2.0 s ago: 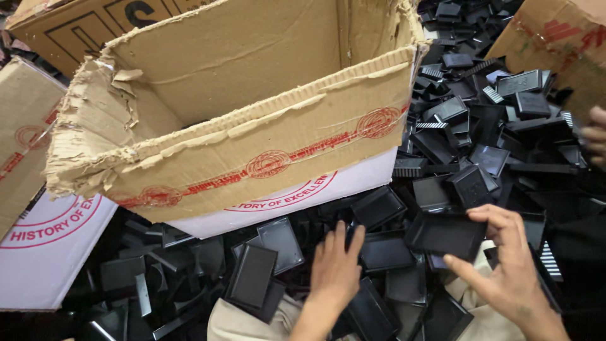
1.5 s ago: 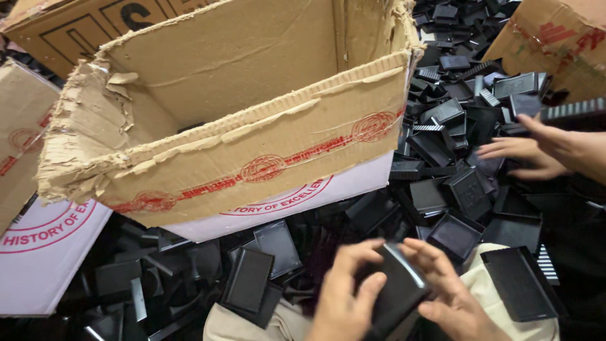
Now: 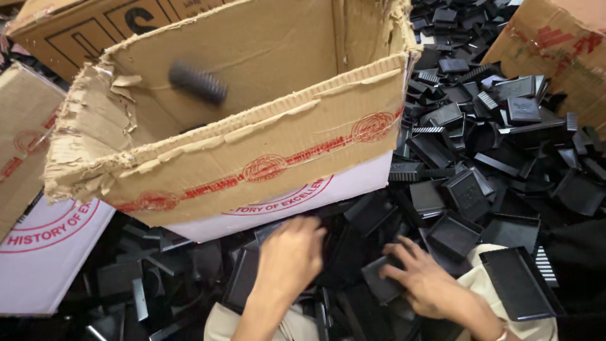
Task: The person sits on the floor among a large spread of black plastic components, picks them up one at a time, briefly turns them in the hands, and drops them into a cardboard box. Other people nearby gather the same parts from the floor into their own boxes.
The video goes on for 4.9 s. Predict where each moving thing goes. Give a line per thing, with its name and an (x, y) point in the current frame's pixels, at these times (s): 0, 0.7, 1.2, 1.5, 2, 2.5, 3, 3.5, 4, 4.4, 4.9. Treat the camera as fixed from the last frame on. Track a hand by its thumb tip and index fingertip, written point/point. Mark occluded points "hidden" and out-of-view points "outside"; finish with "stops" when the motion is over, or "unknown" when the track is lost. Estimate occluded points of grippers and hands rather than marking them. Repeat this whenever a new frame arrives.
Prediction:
black plastic case half: (244, 278) (371, 287) (380, 294) (384, 298) (378, 283) (384, 280) (266, 123) hidden hidden hidden hidden
black plastic case: hidden (424, 228) (424, 228) (424, 228) (424, 228) (424, 228) (417, 226) (433, 240) (396, 266) (384, 278) (394, 265)
left hand: (321, 231)/(314, 226) (382, 329)/(351, 271) (365, 299)/(372, 284) (375, 308)/(374, 295) (364, 297)/(370, 280) (368, 325)/(346, 273) (242, 197)/(237, 182) (348, 255)/(329, 229) (397, 315)/(379, 275) (401, 321)/(387, 268) (381, 289)/(361, 260)
right hand: (408, 294)/(381, 271) (387, 292)/(390, 224) (426, 317)/(417, 227) (427, 324)/(416, 239) (431, 274)/(415, 225) (408, 274)/(396, 251) (408, 251)/(416, 219) (442, 266)/(446, 229) (412, 272)/(408, 232) (408, 312)/(404, 240) (425, 274)/(413, 235)

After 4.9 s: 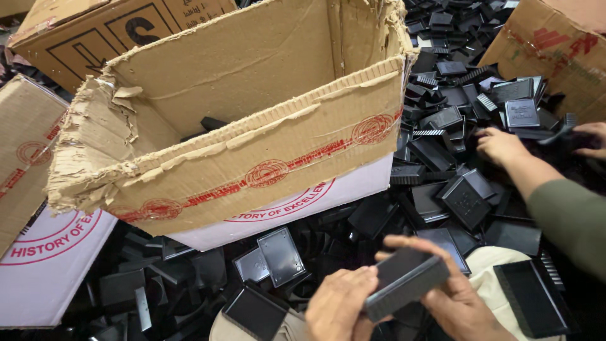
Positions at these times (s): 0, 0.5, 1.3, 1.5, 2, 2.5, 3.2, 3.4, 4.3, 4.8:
black plastic case: (442, 248) (436, 249) (384, 274) (377, 276) (381, 268) (273, 70) hidden hidden hidden hidden
black plastic case: hidden hidden (448, 242) (448, 242) (448, 242) (443, 238) (472, 258) (466, 275) (402, 283) (418, 275)
left hand: (390, 306)/(368, 276) (289, 157)/(292, 148) (377, 304)/(376, 275) (376, 301)/(360, 268) (376, 304)/(352, 268) (246, 144)/(232, 106) (334, 247)/(328, 231) (390, 262)/(369, 244) (418, 313)/(380, 248) (416, 306)/(401, 273)
right hand: (434, 288)/(419, 247) (424, 268)/(446, 247) (397, 297)/(390, 232) (395, 297)/(390, 233) (406, 275)/(396, 228) (422, 246)/(437, 209) (479, 243)/(463, 231) (477, 240)/(440, 232) (452, 267)/(414, 230) (467, 247)/(415, 228)

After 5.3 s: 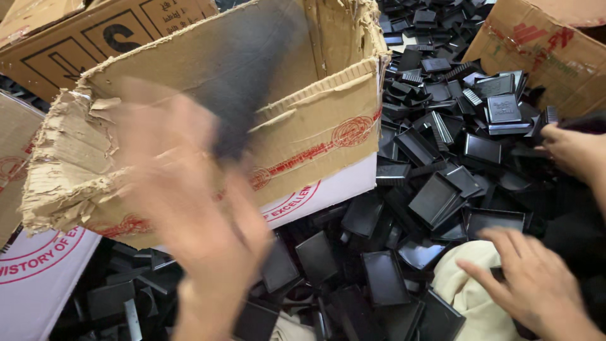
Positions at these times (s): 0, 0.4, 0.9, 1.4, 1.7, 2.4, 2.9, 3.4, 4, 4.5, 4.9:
black plastic case half: (520, 294) (517, 293) (446, 256) (416, 272) (407, 279) (406, 278) hidden hidden hidden hidden hidden
black plastic case: (434, 199) (434, 199) (434, 199) (434, 199) (434, 199) (434, 199) (429, 195) (416, 206) (392, 275) (380, 293) (380, 284)
left hand: (277, 199)/(272, 177) (352, 247)/(326, 220) (382, 261)/(367, 236) (416, 298)/(393, 254) (423, 318)/(410, 268) (383, 293)/(374, 257) (330, 222)/(309, 204) (323, 253)/(302, 212) (358, 308)/(353, 244) (398, 327)/(378, 278) (365, 299)/(355, 269)
right hand: (470, 271)/(493, 238) (491, 298)/(500, 251) (451, 272)/(468, 259) (432, 297)/(436, 254) (420, 313)/(432, 251) (422, 279)/(421, 249) (406, 214)/(422, 195) (428, 236)/(430, 221) (404, 309)/(404, 268) (394, 335)/(390, 248) (401, 292)/(392, 257)

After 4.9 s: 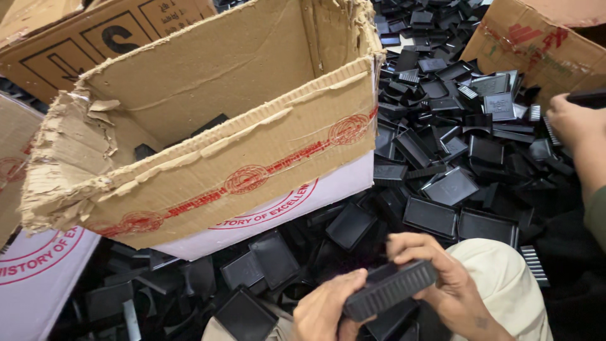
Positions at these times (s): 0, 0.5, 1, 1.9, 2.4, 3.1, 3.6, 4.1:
black plastic case: (350, 226) (350, 226) (345, 228) (411, 257) (419, 252) (160, 132) stops
black plastic case: hidden hidden hidden hidden hidden (457, 221) (395, 237) (383, 256)
left hand: (373, 303)/(361, 274) (325, 183)/(326, 176) (394, 207)/(378, 205) (425, 297)/(402, 244) (387, 269)/(389, 237) (365, 237)/(348, 212) (382, 280)/(350, 203) (385, 281)/(352, 249)
right hand: (406, 295)/(396, 260) (440, 236)/(438, 216) (460, 236)/(485, 189) (441, 264)/(437, 202) (435, 255)/(427, 229) (459, 233)/(469, 195) (412, 236)/(402, 206) (415, 300)/(404, 225)

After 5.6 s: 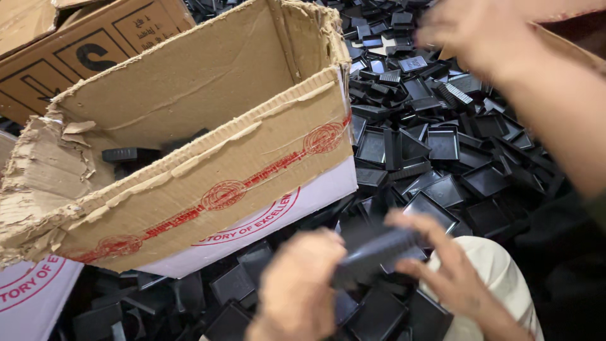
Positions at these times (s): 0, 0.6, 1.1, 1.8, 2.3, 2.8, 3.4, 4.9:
black plastic case: (371, 251) (142, 151) stops
black plastic case: hidden (422, 219) (386, 253) (400, 267) (192, 61) hidden hidden hidden
black plastic case: hidden hidden hidden hidden hidden hidden (408, 205) (401, 270)
left hand: (329, 263)/(326, 238) (376, 243)/(356, 211) (366, 280)/(347, 251) (378, 298)/(367, 261) (211, 158)/(174, 113) (399, 259)/(393, 243) (377, 248)/(374, 233) (404, 312)/(378, 254)
right hand: (402, 262)/(404, 227) (421, 238)/(430, 205) (419, 281)/(418, 220) (428, 275)/(417, 226) (498, 127)/(524, 67) unknown

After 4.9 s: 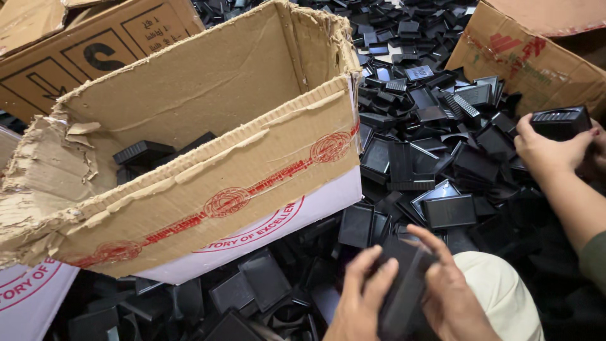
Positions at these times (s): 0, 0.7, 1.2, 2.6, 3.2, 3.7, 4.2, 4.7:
black plastic case: (402, 284) (140, 52) hidden hidden hidden hidden hidden hidden
black plastic case: hidden hidden (414, 227) (380, 271) hidden hidden hidden hidden
black plastic case: hidden hidden hidden hidden hidden hidden (486, 257) (402, 294)
left hand: (406, 328)/(380, 267) (263, 167)/(243, 143) (375, 229)/(358, 194) (368, 298)/(353, 263) (381, 237)/(367, 214) (355, 258)/(349, 232) (408, 229)/(431, 215) (414, 331)/(382, 273)
right hand: (431, 273)/(411, 235) (419, 206)/(442, 172) (413, 255)/(408, 206) (402, 264)/(395, 231) (403, 211)/(419, 211) (436, 205)/(454, 187) (491, 277)/(521, 225) (423, 316)/(426, 237)

